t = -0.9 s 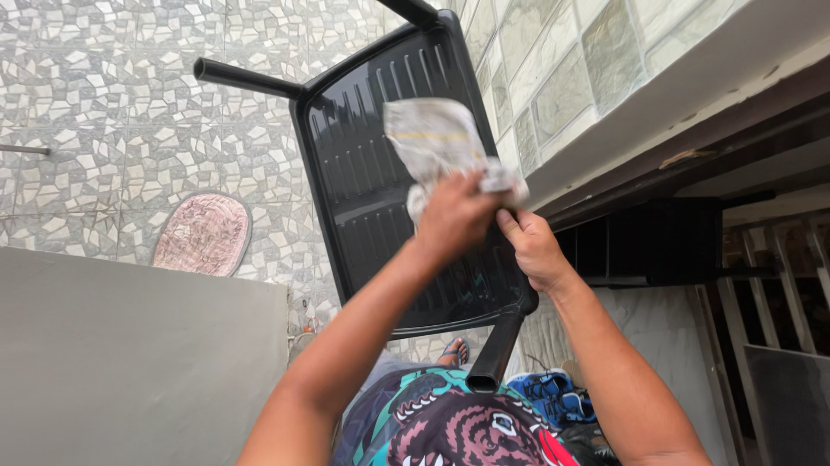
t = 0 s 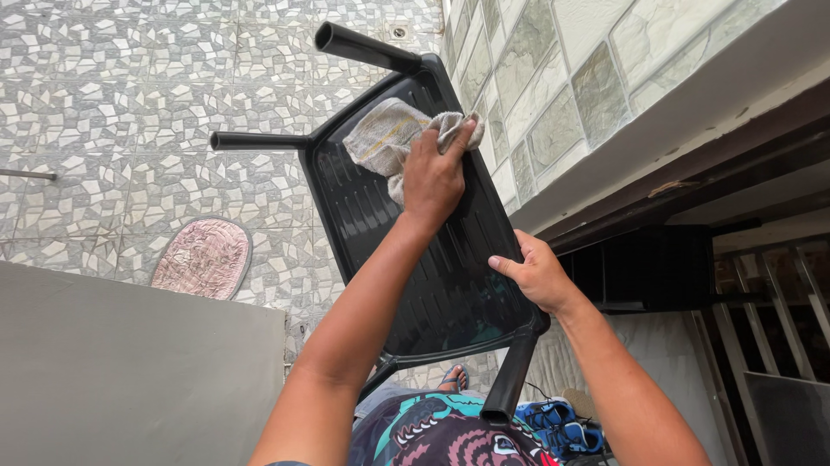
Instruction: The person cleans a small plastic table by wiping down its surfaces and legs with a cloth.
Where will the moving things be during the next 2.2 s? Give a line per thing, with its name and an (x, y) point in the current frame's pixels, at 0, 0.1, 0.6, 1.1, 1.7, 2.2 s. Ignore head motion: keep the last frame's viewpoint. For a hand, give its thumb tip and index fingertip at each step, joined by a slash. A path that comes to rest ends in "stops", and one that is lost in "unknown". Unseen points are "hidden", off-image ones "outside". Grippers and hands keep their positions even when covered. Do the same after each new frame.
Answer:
small black plastic table: (421, 220) (421, 215) (430, 211) (475, 224) (496, 215) (496, 246)
white cloth with yellow stripe: (405, 142) (417, 150) (428, 162) (445, 185) (464, 230) (457, 220)
left hand: (452, 155)/(471, 126) (463, 166)/(486, 141) (480, 189)/(510, 163) (493, 182)/(511, 144) (478, 202)/(472, 181) (463, 188)/(463, 148)
right hand: (490, 261)/(483, 236) (493, 259)/(486, 235) (507, 263)/(501, 240) (537, 271)/(531, 254) (518, 233)/(509, 217) (550, 242)/(536, 232)

